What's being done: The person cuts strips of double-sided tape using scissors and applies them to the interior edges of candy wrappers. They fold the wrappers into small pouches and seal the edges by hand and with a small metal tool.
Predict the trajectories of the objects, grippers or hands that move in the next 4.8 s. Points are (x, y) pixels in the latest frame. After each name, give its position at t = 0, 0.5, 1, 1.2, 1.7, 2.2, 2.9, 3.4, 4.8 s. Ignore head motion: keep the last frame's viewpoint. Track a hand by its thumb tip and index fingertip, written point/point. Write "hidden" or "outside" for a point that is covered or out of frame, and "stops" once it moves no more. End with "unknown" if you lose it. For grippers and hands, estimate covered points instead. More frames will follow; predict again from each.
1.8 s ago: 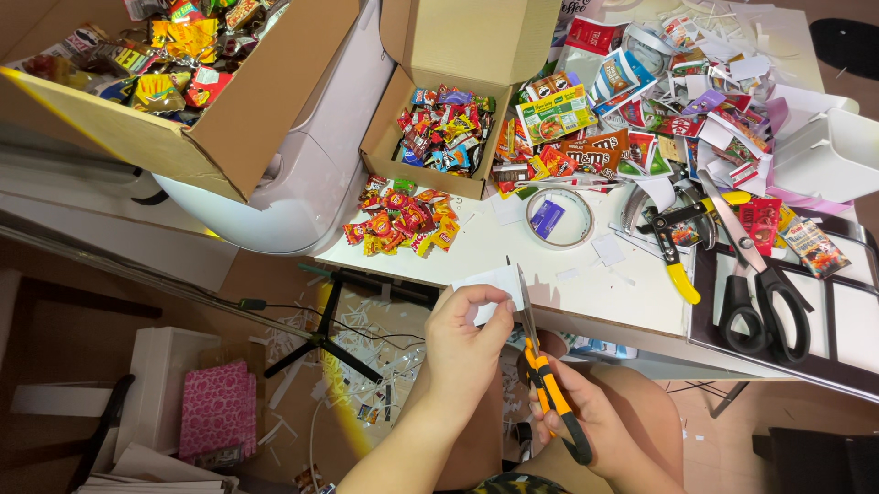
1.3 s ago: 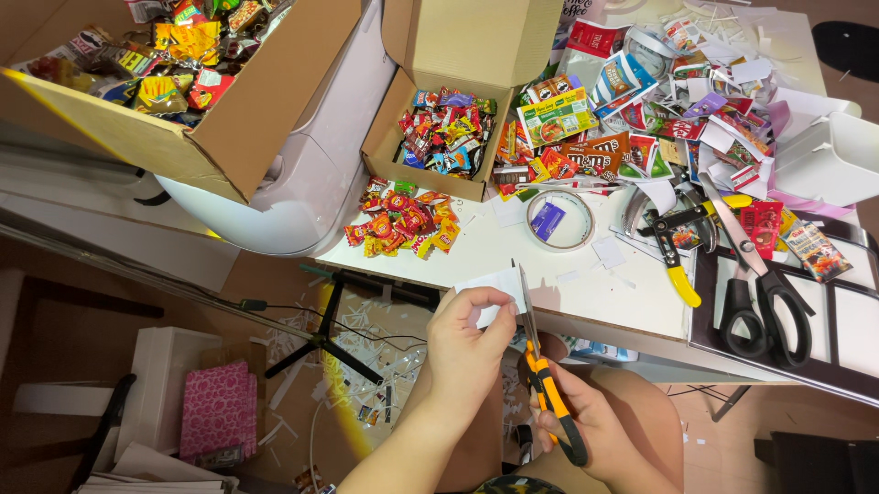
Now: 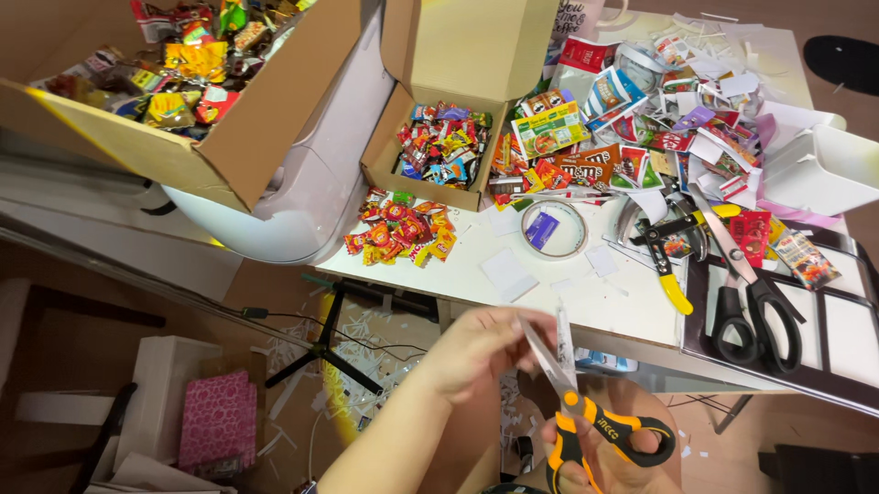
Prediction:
orange and black scissors: (577, 405) (538, 412) (531, 401) (540, 393) (579, 342) (596, 264) (637, 265) stops
thin white tape strip: (564, 336) (509, 342) (449, 315) (451, 314) (451, 310) (451, 305) (451, 319) stops
long black strip: hidden hidden hidden hidden hidden hidden hidden (824, 285) (654, 342)
left hand: (528, 324)/(555, 326) (503, 340)/(500, 340) (448, 299)/(447, 322) (451, 297)/(448, 321) (451, 296)/(438, 325) (462, 304)/(445, 337) (540, 351)/(533, 361) (533, 352)/(527, 360) (593, 377)/(611, 375)
right hand: (649, 438)/(551, 437) (611, 426)/(530, 419) (595, 425)/(526, 409) (604, 426)/(528, 414) (572, 389)/(567, 326) (596, 310)/(610, 263) (801, 320)/(795, 303) (750, 293)/(746, 292) (596, 407)/(595, 395)

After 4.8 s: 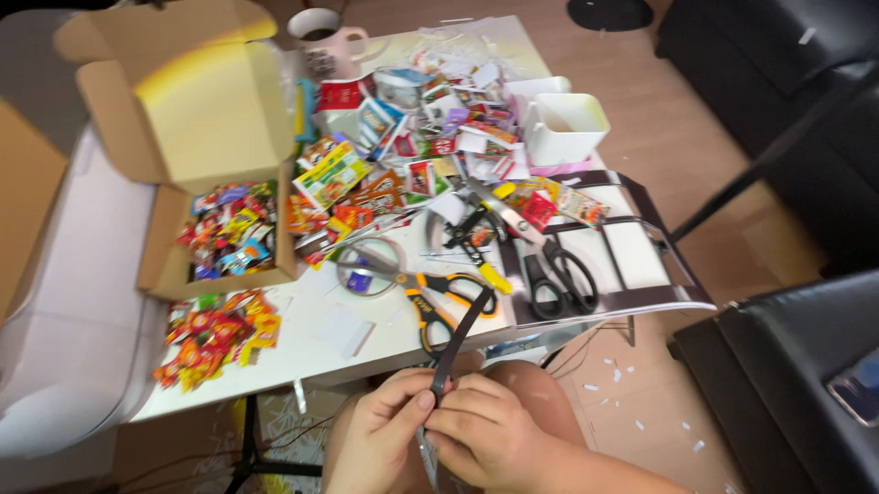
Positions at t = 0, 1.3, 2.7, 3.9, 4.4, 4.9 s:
orange and black scissors: (413, 284) (452, 302) (456, 375) (455, 296) (430, 281) (430, 281)
long black strip: (455, 346) (398, 289) (384, 288) (388, 276) stops
small black piece: hidden hidden hidden (373, 343) (385, 385) (405, 378)
left hand: (433, 396)/(450, 385) (387, 367)/(378, 342) (349, 356)/(351, 340) (368, 361)/(368, 348) (405, 374)/(402, 368) (401, 389)/(403, 375)
right hand: (430, 431)/(426, 420) (474, 341)/(473, 288) (495, 396)/(464, 365) (479, 337)/(478, 303) (421, 361)/(412, 344) (403, 391)/(396, 364)

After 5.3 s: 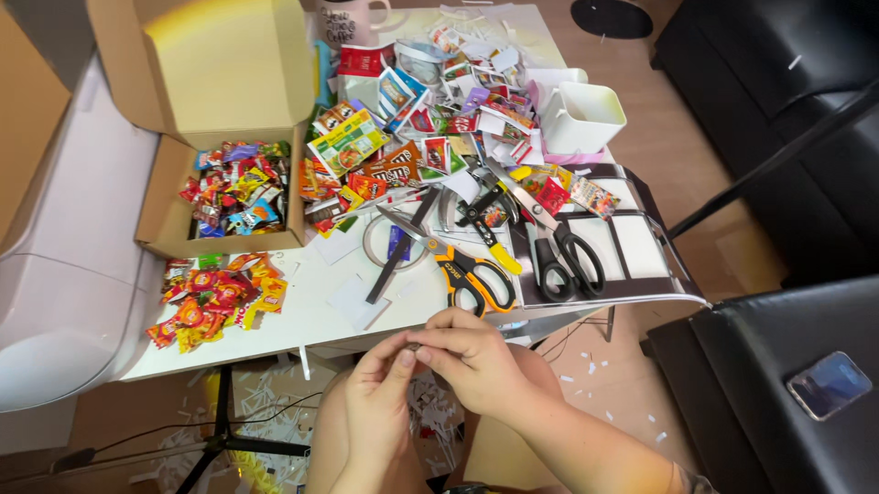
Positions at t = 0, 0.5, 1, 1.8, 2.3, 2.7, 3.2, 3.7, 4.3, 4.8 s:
orange and black scissors: (445, 255) (445, 255) (445, 255) (444, 255) (488, 314) (482, 373) (482, 374) (482, 374) (487, 375) (488, 380)
small black piece: (412, 347) (413, 344) (417, 331) (431, 320) (404, 288) (412, 286) (407, 287) (408, 290) (413, 299) (418, 315)
left hand: (410, 354)/(404, 335) (405, 352)/(409, 341) (411, 343)/(417, 334) (425, 322)/(433, 323) (395, 292)/(400, 295) (402, 289)/(411, 287) (396, 294)/(404, 290) (396, 296)/(406, 291) (404, 303)/(413, 309) (410, 317)/(421, 324)
right hand: (420, 351)/(407, 334) (418, 349)/(413, 339) (427, 334)/(425, 324) (470, 309)/(462, 259) (536, 364)/(489, 335) (534, 415)/(485, 400) (535, 414)/(490, 405) (542, 409)/(492, 403) (550, 416)/(516, 378) (551, 423)/(500, 409)

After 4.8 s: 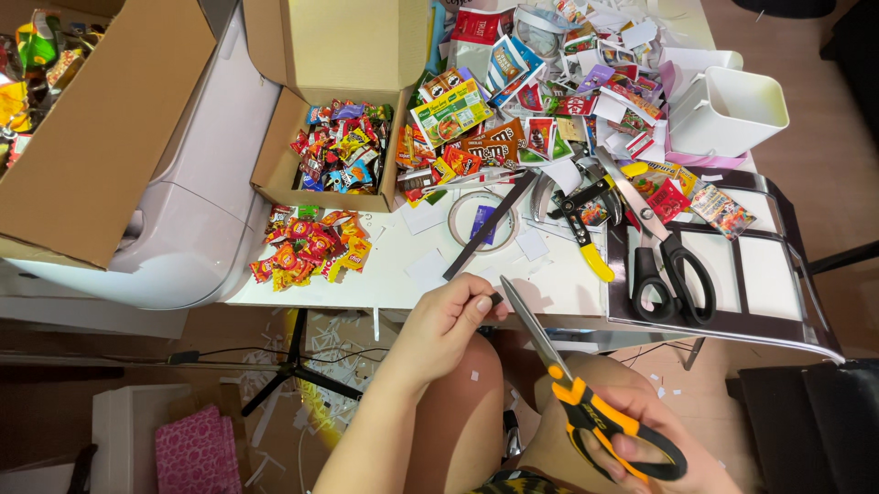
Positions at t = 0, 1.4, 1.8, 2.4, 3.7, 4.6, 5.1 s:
orange and black scissors: (564, 386) (511, 266) stops
small black piece: (494, 298) (519, 311) (551, 298) (508, 334) (467, 343) (465, 361) (480, 355)
white double-sided tape roll: (483, 221) (483, 221) (483, 221) (483, 221) (499, 188) (494, 314) (506, 338)
left hand: (486, 298)/(496, 308) (510, 316)/(519, 320) (493, 324)/(497, 303) (507, 343)/(508, 335) (461, 351)/(465, 341) (450, 364)/(458, 354) (472, 353)/(477, 356)
right hand: (620, 445)/(563, 413) (529, 310)/(516, 316) (557, 300)/(552, 295) (516, 331)/(506, 323) (513, 209)/(491, 176) (521, 296)/(511, 303) (489, 382)/(485, 369)

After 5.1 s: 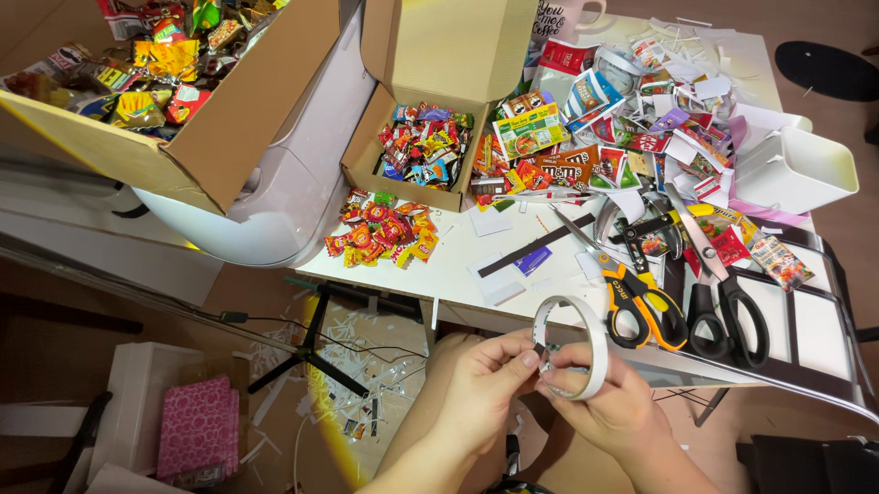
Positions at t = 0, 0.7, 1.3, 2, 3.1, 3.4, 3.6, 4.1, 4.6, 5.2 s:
small black piece: (543, 360) (541, 357) (554, 368) (559, 365) (554, 353) (554, 351) (554, 354) (557, 360) (554, 362) (512, 336)
white double-sided tape roll: (570, 347) (591, 330) (595, 336) (611, 328) (616, 329) (618, 334) (611, 336) (607, 326) (619, 346) (577, 230)
left hand: (535, 356)/(540, 360) (535, 366)/(538, 359) (546, 373)/(549, 369) (549, 383)/(553, 375) (546, 364)/(551, 353) (548, 367)/(554, 353) (549, 361)/(549, 356) (555, 366)/(555, 367) (544, 360)/(550, 361) (506, 336)/(516, 339)
right hand: (546, 387)/(547, 372) (561, 367)/(566, 357) (566, 369)/(568, 354) (571, 356)/(575, 342) (561, 360)/(579, 353) (558, 361)/(576, 358) (557, 366)/(570, 359) (564, 366)/(574, 354) (568, 375)/(581, 369) (588, 264)/(587, 260)

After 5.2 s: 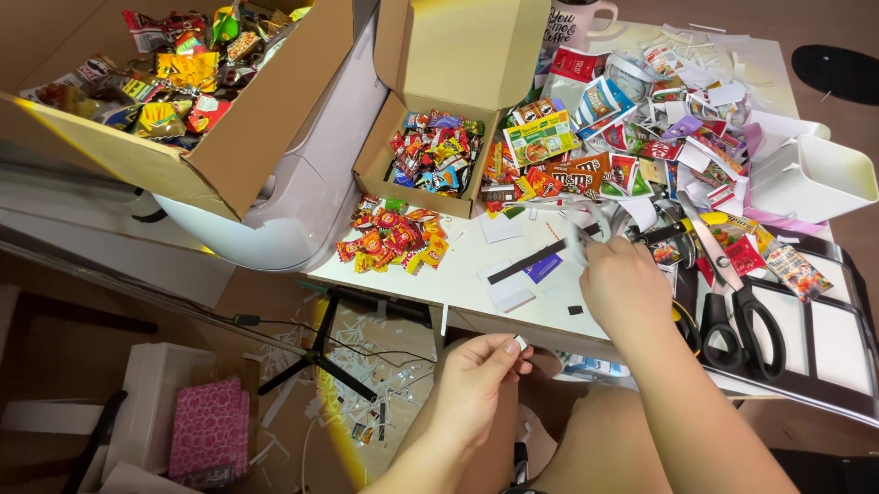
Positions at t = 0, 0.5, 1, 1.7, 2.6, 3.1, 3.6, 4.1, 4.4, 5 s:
small black piece: (521, 342) (523, 343) (543, 352) (546, 360) (545, 360) (540, 367) (551, 360) (558, 356) (567, 353) (570, 353)
left hand: (515, 342)/(525, 345) (515, 336)/(521, 353) (539, 357)/(537, 348) (540, 363)/(542, 353) (539, 364)/(535, 365) (529, 381)/(530, 378) (528, 364)/(513, 339) (519, 354)/(519, 341) (501, 327)/(501, 336) (512, 322)/(509, 307)
right hand: (598, 271)/(598, 266) (530, 360)/(528, 347) (552, 363)/(548, 357) (553, 368)/(544, 367) (551, 364)/(551, 364) (551, 376)/(548, 375) (561, 364)/(559, 358) (565, 362)/(563, 359) (581, 359)/(581, 348) (582, 357)/(581, 350)

